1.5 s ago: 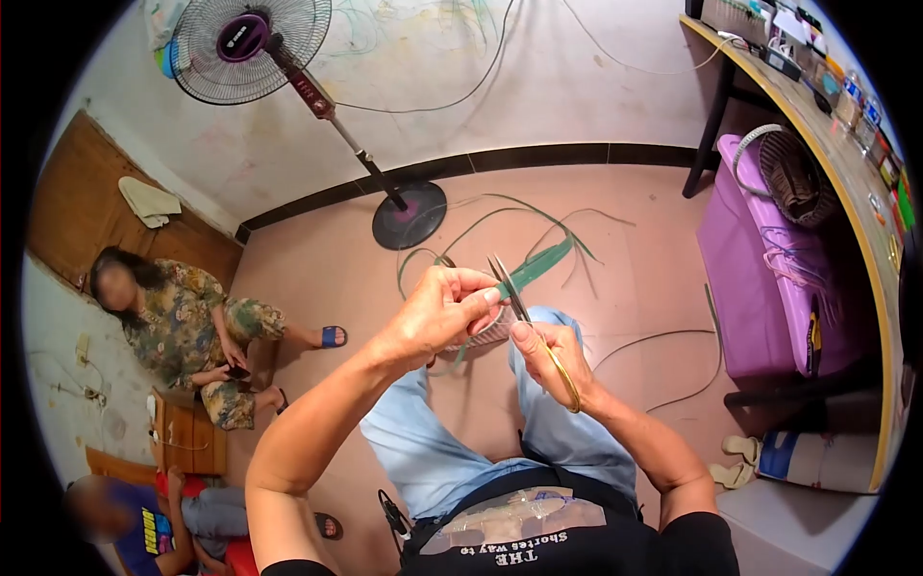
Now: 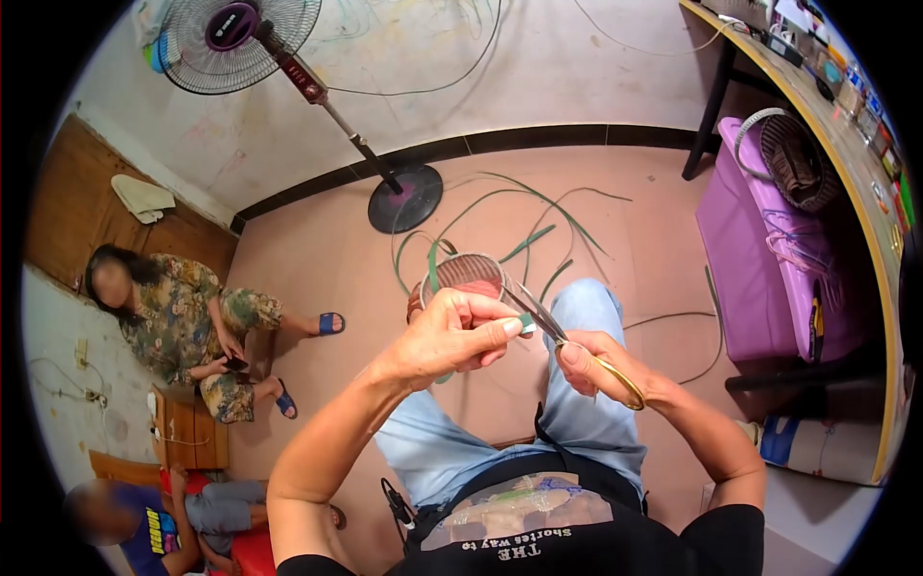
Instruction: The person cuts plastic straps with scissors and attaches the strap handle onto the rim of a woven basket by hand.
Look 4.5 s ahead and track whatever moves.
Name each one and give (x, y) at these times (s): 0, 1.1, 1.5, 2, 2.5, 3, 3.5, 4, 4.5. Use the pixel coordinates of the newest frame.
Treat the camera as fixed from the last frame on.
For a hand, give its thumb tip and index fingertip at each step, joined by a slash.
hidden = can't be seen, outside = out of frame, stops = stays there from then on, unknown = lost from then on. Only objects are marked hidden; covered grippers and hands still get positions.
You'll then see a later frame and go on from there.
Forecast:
pink and white woven basket: (466, 285) (466, 285) (457, 290) (436, 310) (408, 381) (410, 431) (406, 444) (408, 458) (407, 445)
green plastic handle strap: (437, 274) (407, 270) (427, 276) (414, 235) (366, 260) (409, 312) (393, 334) (379, 395) (371, 394)
left hand: (521, 323)/(524, 335) (483, 365)/(459, 277) (460, 320)/(444, 306) (425, 262)/(426, 256) (380, 288)/(386, 267) (389, 375)/(357, 345) (369, 383)/(329, 335) (377, 392)/(341, 365) (373, 404)/(353, 386)
right hand: (562, 346)/(570, 376) (903, 266)/(904, 256) (729, 224)/(724, 204) (503, 247)/(487, 228) (409, 230)/(364, 207) (462, 290)/(464, 293) (434, 343)/(436, 337) (372, 415)/(402, 423) (376, 426)/(416, 435)

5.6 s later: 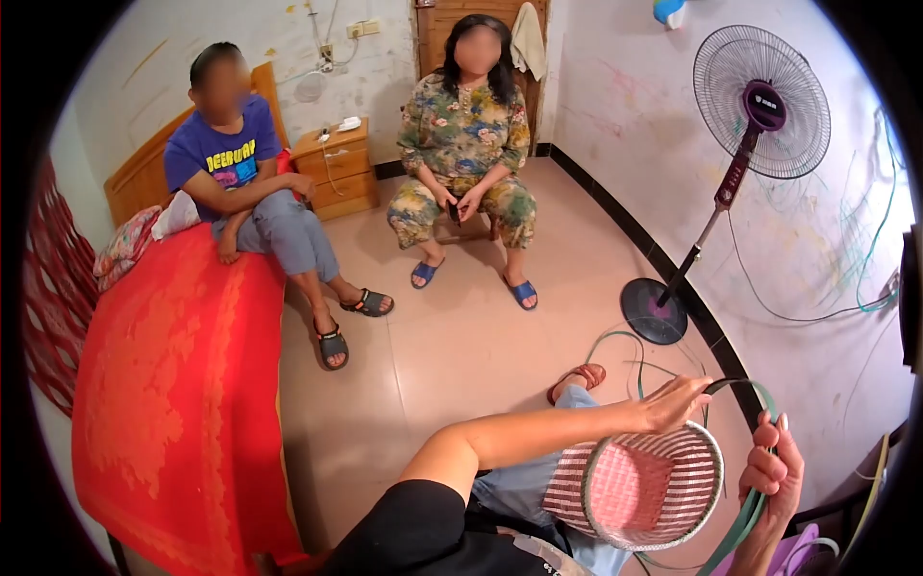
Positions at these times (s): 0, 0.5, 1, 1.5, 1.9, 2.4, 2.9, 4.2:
pink and white woven basket: (635, 487) (649, 458) (662, 460) (669, 459) (678, 460) (673, 490) (668, 481) (662, 474)
green plastic handle strap: (766, 408) (774, 412) (769, 405) (772, 415) (773, 415) (796, 403) (798, 386) (783, 394)
left hand: (710, 400)/(707, 395) (767, 451)/(760, 469) (759, 440)/(751, 454) (761, 437)/(765, 457) (755, 441)/(762, 460) (733, 481)/(717, 508) (688, 513)/(687, 528) (647, 509)/(655, 503)
right hand: (786, 416)/(769, 413) (791, 342)/(780, 344) (786, 338)/(778, 346) (790, 343)/(778, 346) (798, 347)/(781, 348) (787, 429)/(761, 457) (796, 411)/(771, 438) (737, 459)/(712, 462)

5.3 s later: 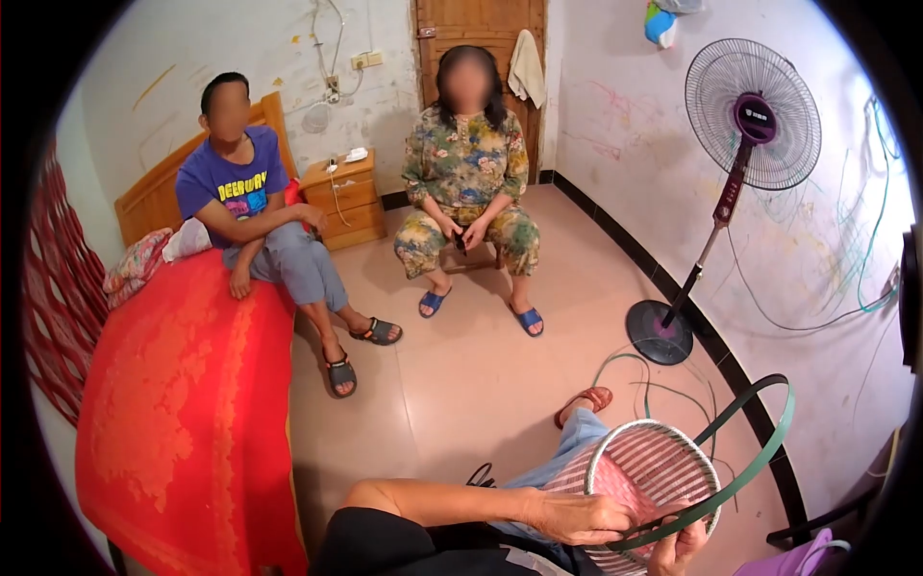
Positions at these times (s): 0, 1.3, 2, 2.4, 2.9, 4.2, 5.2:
green plastic handle strap: (787, 403) (769, 401) (771, 386) (770, 395) (770, 394) (796, 393) (787, 408)
left hand: (613, 541)/(623, 536) (606, 540)/(614, 530) (608, 533)/(623, 525) (607, 529)/(621, 520) (607, 524)/(613, 515) (597, 538)/(608, 530) (601, 535)/(611, 531)
right hand: (664, 518)/(656, 520) (670, 533)/(669, 520) (673, 531)/(668, 520) (646, 544)/(649, 530) (642, 541)/(641, 527) (644, 546)/(649, 540) (625, 553)/(624, 540)

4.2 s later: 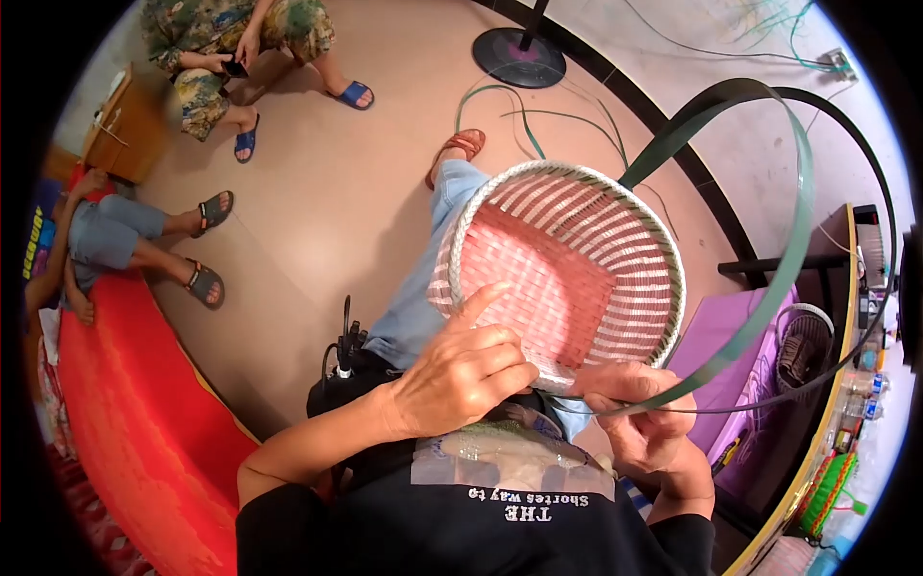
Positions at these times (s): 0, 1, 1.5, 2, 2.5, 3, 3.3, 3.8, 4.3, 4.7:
pink and white woven basket: (557, 276) (561, 281) (592, 302) (597, 312) (596, 316) (584, 303) (581, 300) (581, 294) (604, 295) (622, 309)
green plastic handle strap: (798, 144) (785, 165) (734, 181) (716, 190) (713, 196) (721, 185) (723, 181) (732, 177) (688, 156) (691, 158)
left hand: (517, 383)/(525, 372) (519, 380)/(530, 373) (542, 369)/(555, 355) (545, 364)/(557, 346) (540, 369)/(562, 355) (533, 366)/(546, 350) (534, 362)/(541, 351) (528, 360)/(536, 346) (539, 358)/(557, 350) (549, 363)/(574, 349)
right hand: (589, 400)/(593, 396) (565, 407)/(554, 395) (598, 383)/(595, 374) (615, 379)/(603, 363) (601, 380)/(589, 372) (596, 373)/(591, 360) (592, 380)/(589, 371) (599, 385)/(590, 374) (602, 376)/(586, 363) (614, 374)/(603, 360)

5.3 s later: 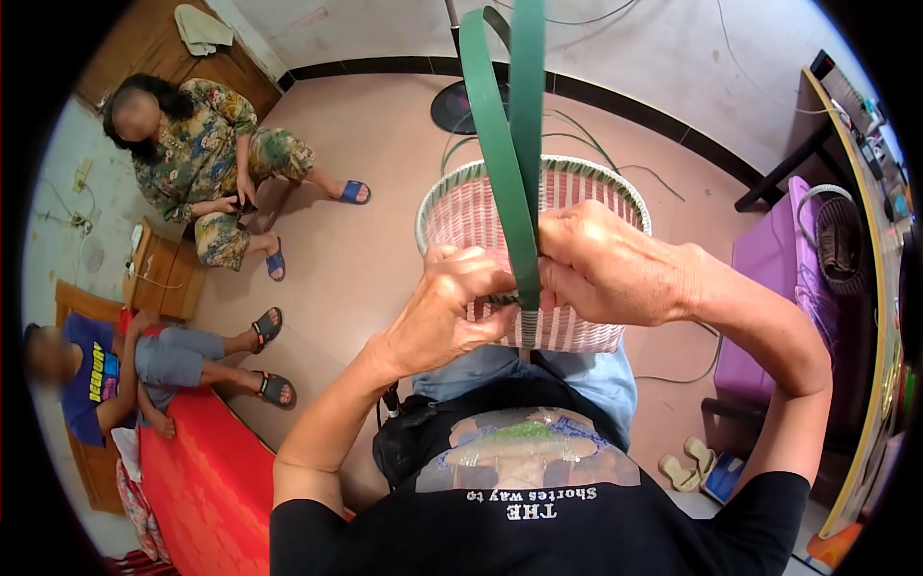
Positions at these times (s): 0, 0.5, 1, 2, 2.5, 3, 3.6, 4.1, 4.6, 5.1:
pink and white woven basket: (531, 252) (532, 248) (522, 253) (567, 321) (583, 304) (599, 303) (597, 298) stops
green plastic handle strap: (487, 86) (508, 82) (502, 71) (553, 107) (572, 90) (575, 75) (564, 78) stops
left hand: (506, 317)/(524, 292) (508, 318)/(515, 297) (512, 324)/(525, 299) (538, 340)/(521, 329) (544, 322)/(531, 313) (558, 305)/(539, 302) (554, 294)/(539, 287) (544, 292)/(525, 296) (543, 298)/(525, 291) (547, 294)/(528, 305)
right hand: (553, 275)/(539, 268) (540, 295)/(522, 289) (530, 253)/(518, 255) (555, 242)/(547, 250) (565, 245)/(553, 255) (560, 232)/(553, 266) (553, 255)/(550, 280) (550, 246)/(556, 269) (550, 267)/(542, 285) (553, 253)/(560, 284)

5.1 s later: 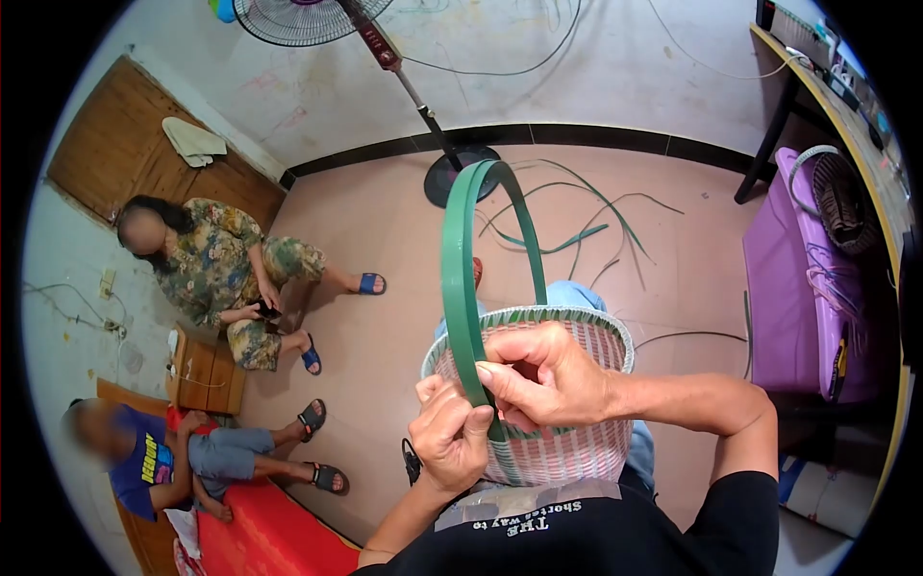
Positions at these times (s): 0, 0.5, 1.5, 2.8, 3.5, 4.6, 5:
pink and white woven basket: (534, 396) (537, 403) (502, 376) (436, 398) (469, 370) (504, 370) (494, 364)
green plastic handle strap: (466, 194) (470, 177) (461, 153) (451, 196) (492, 160) (481, 140) (440, 99)
left hand: (494, 401)/(486, 408) (504, 415)/(485, 415) (411, 341)/(427, 348) (431, 342)/(428, 340) (435, 354)/(442, 348) (386, 341)/(402, 356) (359, 322)/(387, 322)
right hand: (482, 373)/(498, 395) (527, 190)/(525, 176) (462, 276)/(468, 254) (419, 292)/(425, 306) (425, 304)/(415, 307) (586, 234)/(584, 209) (577, 232)/(579, 237)

